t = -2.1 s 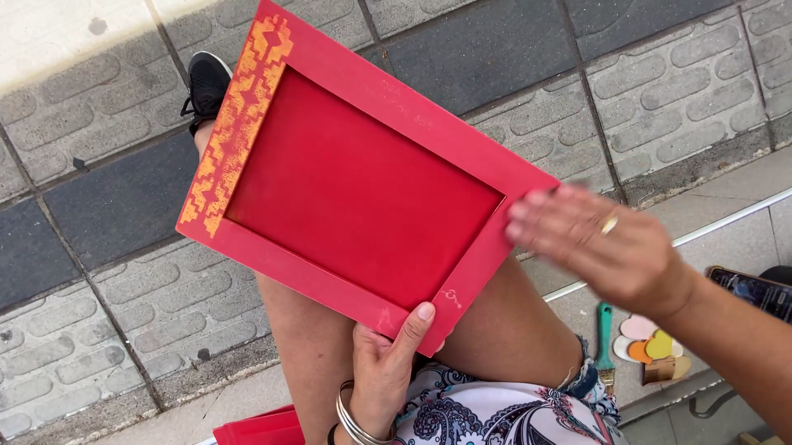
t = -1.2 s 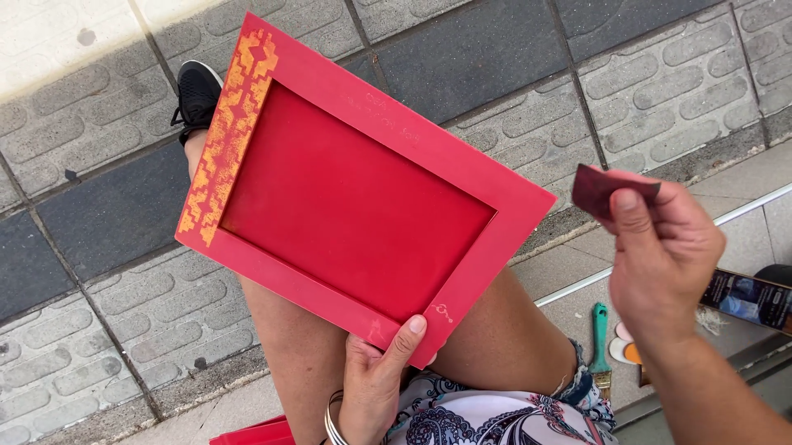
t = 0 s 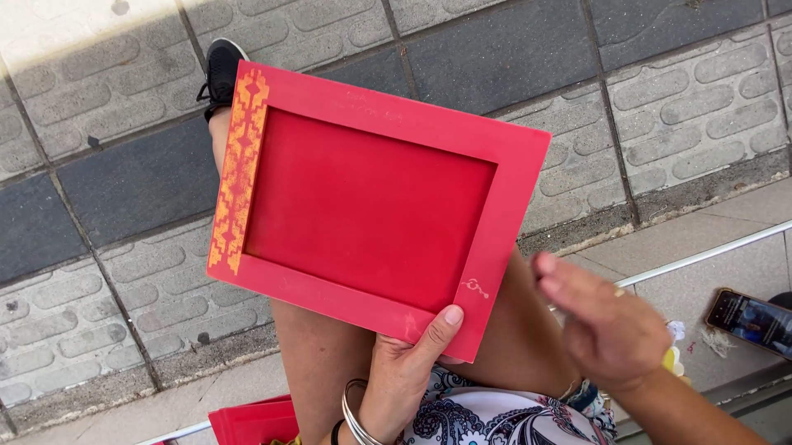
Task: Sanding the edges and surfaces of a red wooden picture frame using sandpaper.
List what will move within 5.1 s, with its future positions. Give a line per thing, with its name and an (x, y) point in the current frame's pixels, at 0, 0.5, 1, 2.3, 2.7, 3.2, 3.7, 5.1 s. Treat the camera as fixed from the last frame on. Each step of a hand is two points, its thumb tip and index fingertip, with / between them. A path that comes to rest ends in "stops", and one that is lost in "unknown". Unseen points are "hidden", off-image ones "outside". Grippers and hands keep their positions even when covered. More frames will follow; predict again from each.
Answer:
red picture frame with yellow pattern: (372, 210) (372, 211) (371, 207) (363, 219) (355, 216) (353, 216) (357, 217) (351, 223)
small piece of sandpaper: (540, 274) (501, 278) (506, 274) (539, 140) (513, 262) (501, 238) (500, 103) (537, 263)
left hand: (448, 317)/(457, 315) (443, 319)/(453, 318) (443, 322)/(451, 333) (467, 308)/(472, 300) (472, 299)/(479, 286) (470, 295)/(477, 283) (473, 296)/(477, 281) (446, 303)/(462, 306)
right hand: (547, 280)/(547, 272) (511, 310)/(498, 307) (519, 288)/(506, 289) (531, 176)/(537, 133) (521, 273)/(522, 252) (518, 253)/(514, 231) (509, 128)/(507, 104) (550, 273)/(533, 256)

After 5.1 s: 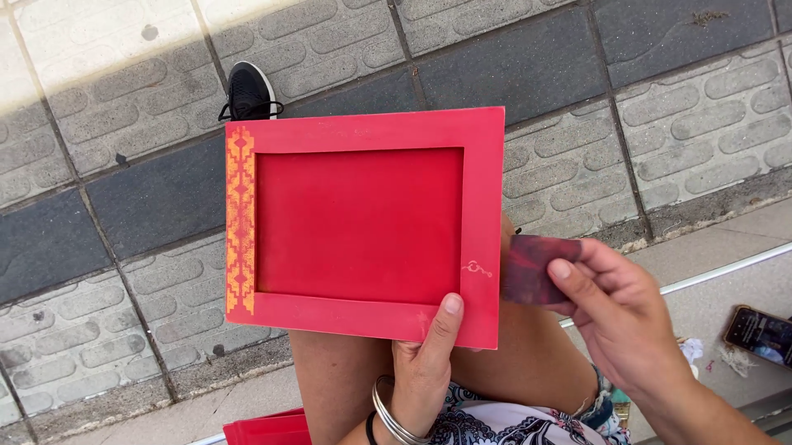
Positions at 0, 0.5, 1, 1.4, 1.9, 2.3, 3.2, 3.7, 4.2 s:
red picture frame with yellow pattern: (361, 226) (372, 226) (373, 221) (376, 219) (382, 214) (376, 219) (384, 204) (376, 196) (379, 193)
small piece of sandpaper: (540, 269) (535, 230) (534, 255) (516, 305) (522, 296) (555, 191) (579, 179) (475, 302) (466, 293)
left hand: (451, 306)/(467, 310) (437, 312)/(454, 343) (430, 311)/(444, 344) (432, 309)/(446, 342) (436, 305)/(447, 342) (434, 306)/(446, 344) (440, 304)/(447, 341) (425, 299)/(441, 332) (427, 301)/(442, 333)
right hand: (553, 279)/(536, 262) (544, 224)/(522, 220) (536, 248)/(510, 239) (518, 288)/(495, 275) (518, 285)/(497, 272) (547, 200)/(526, 188) (587, 179)/(570, 164) (494, 334)/(465, 320) (482, 318)/(455, 308)

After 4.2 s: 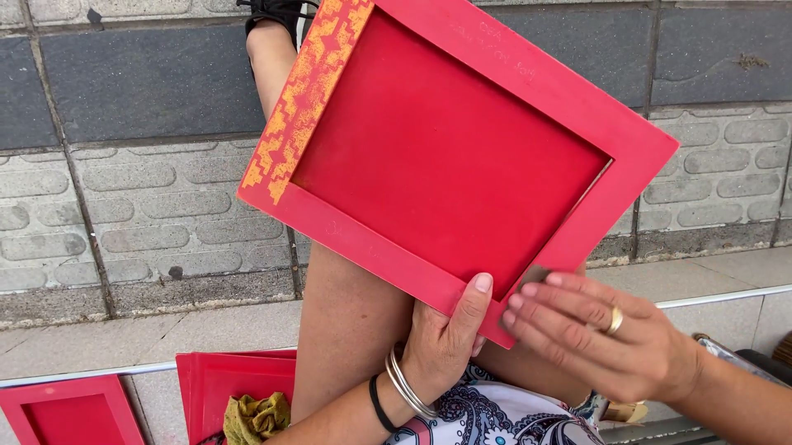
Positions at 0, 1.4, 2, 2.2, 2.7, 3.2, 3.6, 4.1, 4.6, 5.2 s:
small piece of sandpaper: (530, 283) (541, 261) (577, 224) (539, 279) (545, 283) (544, 270) (535, 296) (517, 307) (603, 226) (617, 215)
right hand: (540, 312)/(517, 296) (545, 294)/(526, 280) (545, 298)/(524, 287) (546, 309)/(527, 296) (553, 313)/(534, 298) (545, 319)/(526, 305) (540, 331)/(518, 317) (531, 335)/(511, 325) (566, 301)/(547, 290) (598, 268)/(581, 256)

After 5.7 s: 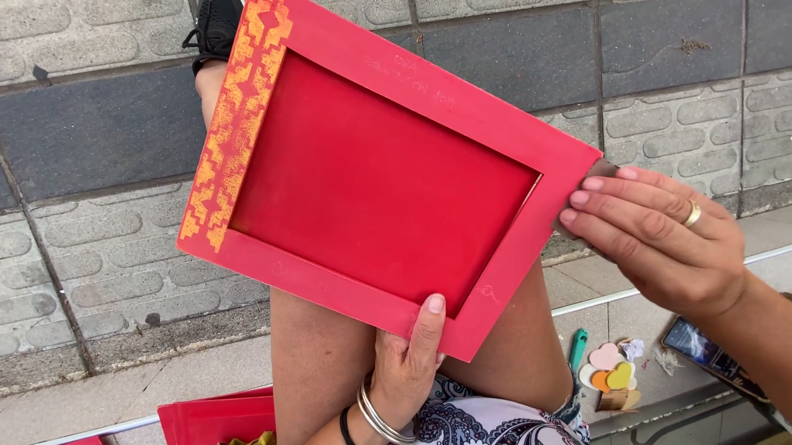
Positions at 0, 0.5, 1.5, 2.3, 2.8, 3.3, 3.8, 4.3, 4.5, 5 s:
red picture frame with yellow pattern: (385, 180) (386, 184) (384, 180) hidden hidden (335, 257) (365, 247) (357, 224) (359, 234) (361, 234)
small piece of sandpaper: (594, 180) (569, 199) (537, 226) (493, 216) (605, 176) (577, 329) (531, 330) (459, 329) (465, 296) (474, 282)
right hand: (558, 257)/(544, 249) (553, 245)/(538, 241) (544, 255)/(528, 249) (503, 270)/(486, 257) (585, 270)/(562, 249) (575, 382)/(558, 366) (539, 368)/(515, 352) (485, 382)/(448, 366) (474, 355)/(445, 350) (487, 353)/(454, 339)

